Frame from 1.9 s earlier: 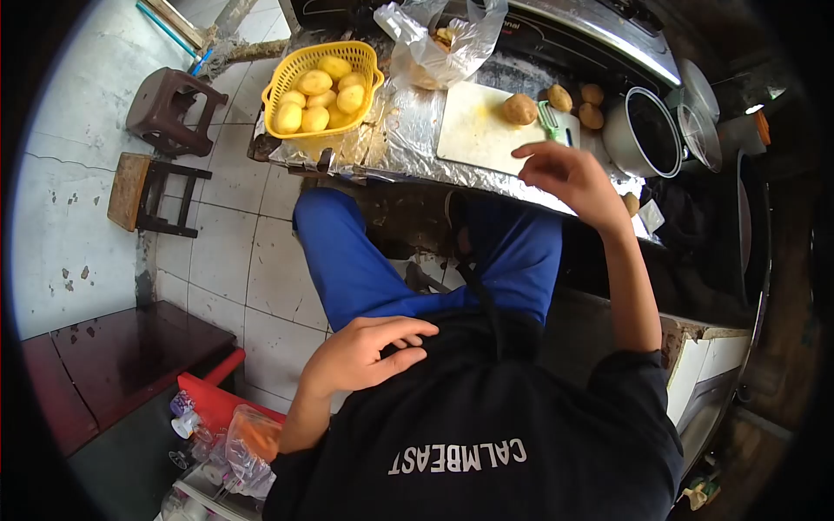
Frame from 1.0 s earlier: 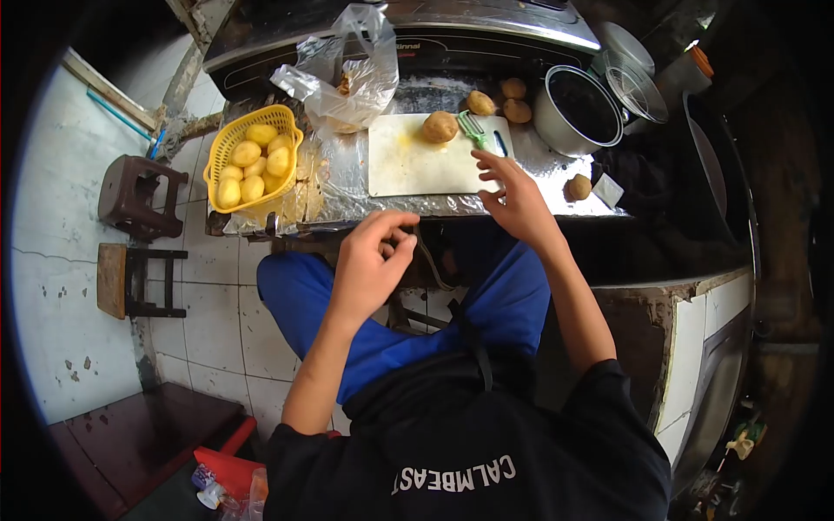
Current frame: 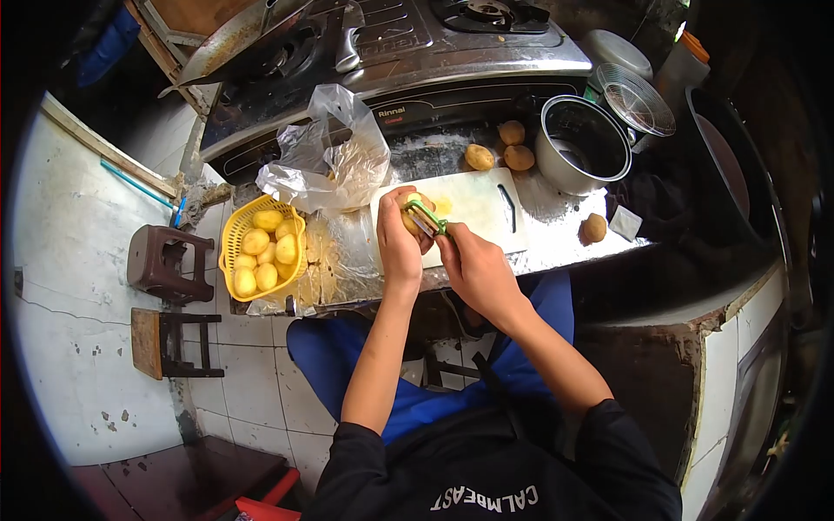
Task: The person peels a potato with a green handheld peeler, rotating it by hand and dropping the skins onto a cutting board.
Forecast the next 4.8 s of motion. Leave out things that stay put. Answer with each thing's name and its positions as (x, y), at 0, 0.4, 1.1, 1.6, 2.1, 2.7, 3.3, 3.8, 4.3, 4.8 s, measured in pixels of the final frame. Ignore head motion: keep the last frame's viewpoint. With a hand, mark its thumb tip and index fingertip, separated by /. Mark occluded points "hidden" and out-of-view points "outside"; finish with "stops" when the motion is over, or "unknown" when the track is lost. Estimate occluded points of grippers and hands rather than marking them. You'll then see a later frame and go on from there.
potato: (416, 215) (404, 195) (408, 223) (406, 224) (405, 219) (404, 223) (406, 224) (406, 236) (410, 238) (406, 246)
green handheld peeler: (427, 219) (406, 197) (423, 200) (426, 201) (428, 192) (436, 191) (454, 194) (418, 219) (421, 206) (416, 206)
left hand: (384, 197)/(417, 193) (380, 191)/(400, 175) (385, 216)/(401, 199) (384, 214)/(400, 202) (384, 207)/(402, 198) (376, 210)/(401, 204) (380, 208)/(410, 204) (377, 216)/(406, 213) (375, 219)/(404, 213) (372, 222)/(400, 209)
right hand: (443, 244)/(452, 240) (416, 223)/(426, 214) (436, 228)/(447, 226) (438, 227)/(447, 229) (438, 217)/(449, 220) (440, 208)/(454, 212) (448, 212)/(471, 219) (425, 234)/(447, 246) (426, 220)/(444, 239) (425, 219)/(443, 238)

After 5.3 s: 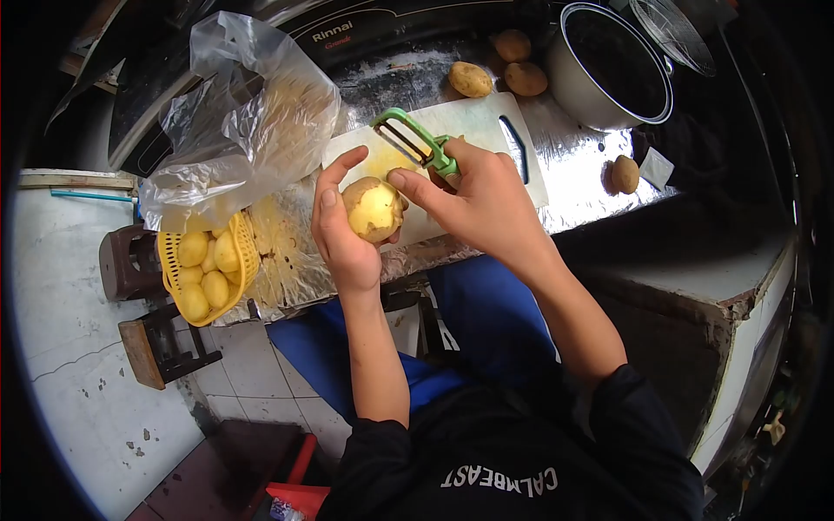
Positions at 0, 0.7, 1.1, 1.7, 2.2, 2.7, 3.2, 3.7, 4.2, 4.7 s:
potato: (371, 210) (355, 230) (348, 239) (355, 208) (389, 210) (387, 213) (376, 237) (386, 247) (360, 209) (363, 219)
green handheld peeler: (416, 143) (369, 199) (365, 183) (451, 143) (413, 187) (393, 227) (375, 200) (387, 190) (427, 124) (399, 203)
left hand: (324, 190)/(355, 151) (297, 230)/(332, 191) (284, 245)/(326, 195) (302, 206)/(347, 174) (333, 198)/(391, 162) (341, 196)/(397, 172) (330, 213)/(377, 183) (322, 230)/(382, 176) (321, 192)/(364, 163) (309, 205)/(363, 176)
right hand: (399, 180)/(438, 184) (385, 219)/(420, 228) (382, 208)/(412, 224) (421, 182)/(463, 190) (418, 239)/(421, 183) (421, 244)/(450, 233) (399, 227)/(429, 220) (410, 215)/(437, 215) (441, 148)/(459, 175) (416, 229)/(443, 235)

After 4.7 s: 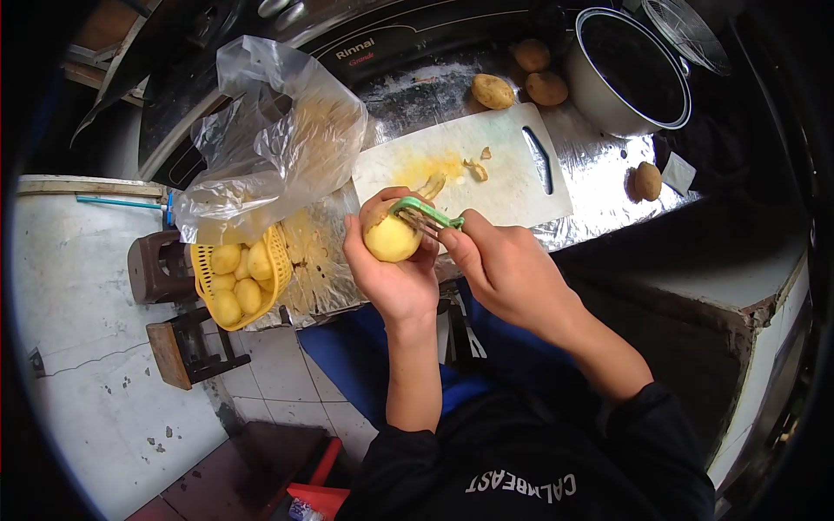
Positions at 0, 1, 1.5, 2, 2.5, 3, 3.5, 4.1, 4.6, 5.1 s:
potato: (392, 232) (377, 247) (392, 229) (411, 247) (417, 271) (391, 237) (426, 258) (402, 246) (408, 246) (414, 245)
green handheld peeler: (426, 216) (413, 173) (445, 188) (429, 225) (404, 216) (464, 162) (426, 186) (433, 236) (438, 183) (469, 180)
left hand: (340, 218)/(391, 191) (325, 243)/(364, 199) (352, 221)/(386, 184) (364, 225)/(408, 211) (368, 247)/(422, 235) (351, 225)/(399, 206) (379, 231)/(426, 225) (365, 228)/(412, 217) (367, 232)/(412, 221) (369, 224)/(415, 214)
right hand: (443, 242)/(469, 247) (422, 209)/(451, 223) (431, 241)/(480, 217) (448, 259)/(459, 222) (432, 239)/(464, 230) (453, 204)/(498, 195) (438, 210)/(476, 212) (445, 258)/(485, 252) (446, 211)/(485, 211) (461, 221)/(498, 199)

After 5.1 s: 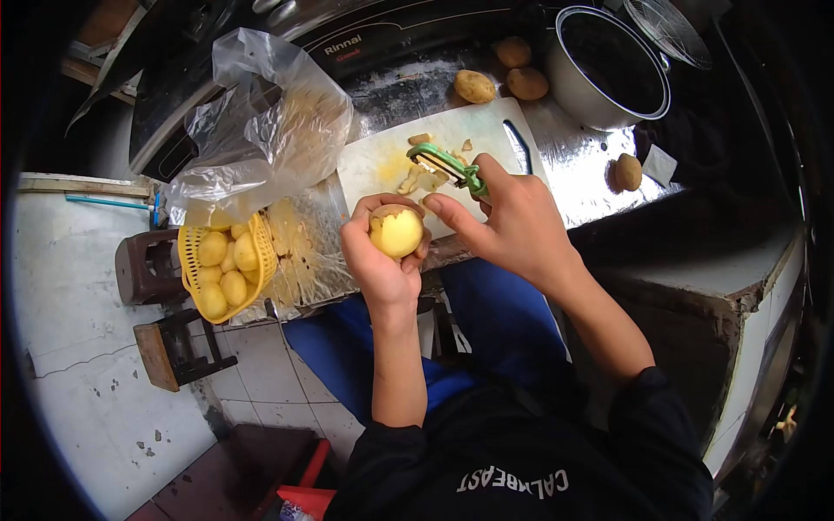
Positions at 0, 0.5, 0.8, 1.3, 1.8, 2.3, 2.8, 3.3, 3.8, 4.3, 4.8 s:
potato: (396, 231) (398, 209) (393, 221) (382, 240) (373, 246) (374, 245) (366, 221) (359, 255) (374, 274) (377, 306) (392, 334)
green handheld peeler: (450, 167) (453, 170) (419, 202) (390, 216) (388, 213) (393, 200) (409, 187) (372, 234) (432, 171) (462, 235) (509, 221)
left hand: (353, 211)/(398, 201) (364, 196)/(400, 176) (344, 203)/(394, 190) (336, 233)/(369, 210) (313, 244)/(355, 218) (310, 241)/(356, 218) (322, 227)/(360, 185) (322, 243)/(356, 214) (317, 271)/(365, 218) (325, 310)/(372, 251) (345, 351)/(390, 279)
right hand: (442, 206)/(478, 186) (453, 194)/(486, 189) (432, 219)/(464, 228) (404, 236)/(442, 241) (405, 236)/(439, 242) (402, 226)/(432, 239) (418, 214)/(452, 220) (391, 254)/(433, 246) (427, 197)/(443, 211) (411, 309)/(434, 264) (414, 290)/(397, 256)

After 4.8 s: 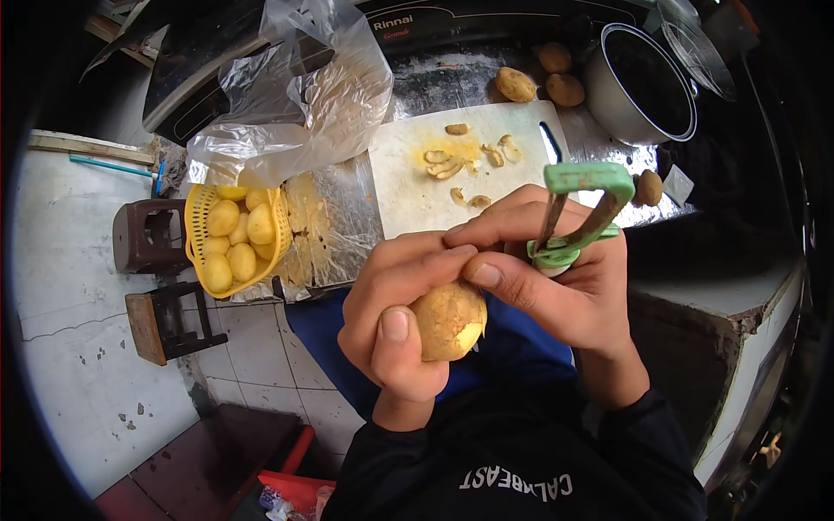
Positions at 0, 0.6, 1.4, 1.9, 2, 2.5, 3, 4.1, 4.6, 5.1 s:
potato: (447, 320) (460, 337) (458, 382) (448, 375) (418, 334) (404, 297) (390, 235) (388, 266) (383, 269) (407, 256)
green handheld peeler: (580, 215) (606, 199) (602, 182) (595, 184) (563, 219) (547, 198) (410, 256) (409, 234) (412, 232) (424, 238)
left hand: (398, 336)/(444, 263) (393, 349)/(457, 267) (365, 378)/(435, 321) (340, 344)/(417, 295) (336, 308)/(417, 257) (331, 282)/(403, 238) (340, 218)/(387, 195) (350, 241)/(378, 201) (335, 247)/(366, 197) (334, 210)/(419, 207)
right hand: (476, 275)/(462, 237) (484, 295)/(467, 256) (505, 311)/(507, 311) (502, 315)/(476, 282) (483, 381)/(456, 245) (471, 268)/(446, 233) (436, 282)/(463, 270) (424, 267)/(455, 260) (425, 269)/(457, 264) (444, 264)/(478, 254)

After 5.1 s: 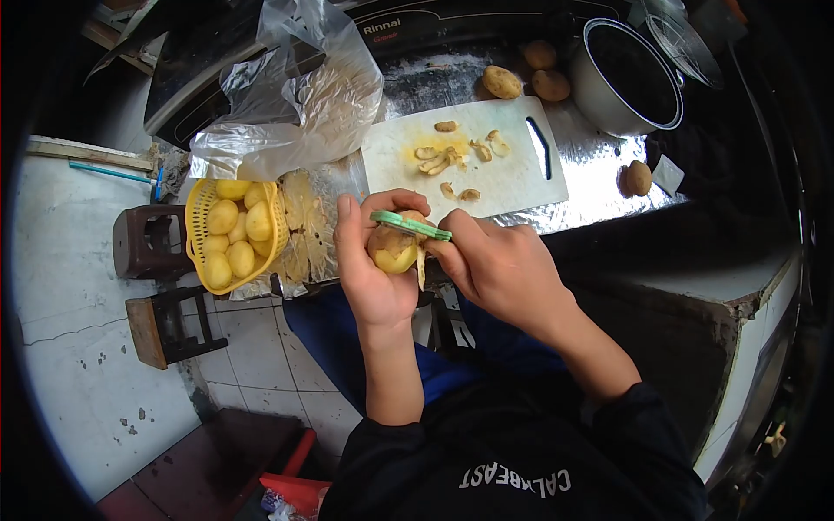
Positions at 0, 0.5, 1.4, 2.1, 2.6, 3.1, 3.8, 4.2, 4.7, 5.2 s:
potato: (396, 244) (377, 263) (374, 206) (312, 255) (338, 248) (402, 237) (384, 274) (379, 276) (388, 248) (387, 220)
green handheld peeler: (412, 227) (396, 251) (425, 142) (427, 267) (465, 176) (429, 218) (381, 251) (380, 242) (400, 180) (420, 189)
long strip of potato peel: (421, 267) (391, 295) (437, 243) (449, 234) hidden hidden hidden hidden hidden hidden
left hand: (326, 201)/(407, 197) (324, 243)/(368, 224) (342, 187)/(374, 162) (267, 237)/(288, 215) (292, 229)/(326, 211) (352, 210)/(427, 196) (347, 249)/(400, 234) (335, 259)/(381, 222) (341, 221)/(378, 162) (353, 201)/(394, 188)
right hand: (432, 250)/(465, 241) (415, 273)/(450, 262) (439, 164)/(453, 182) (461, 268)/(440, 244) (461, 204)/(472, 180) (412, 278)/(428, 200) (411, 275)/(445, 260) (407, 269)/(445, 256) (419, 213)/(442, 213) (429, 220)/(462, 216)

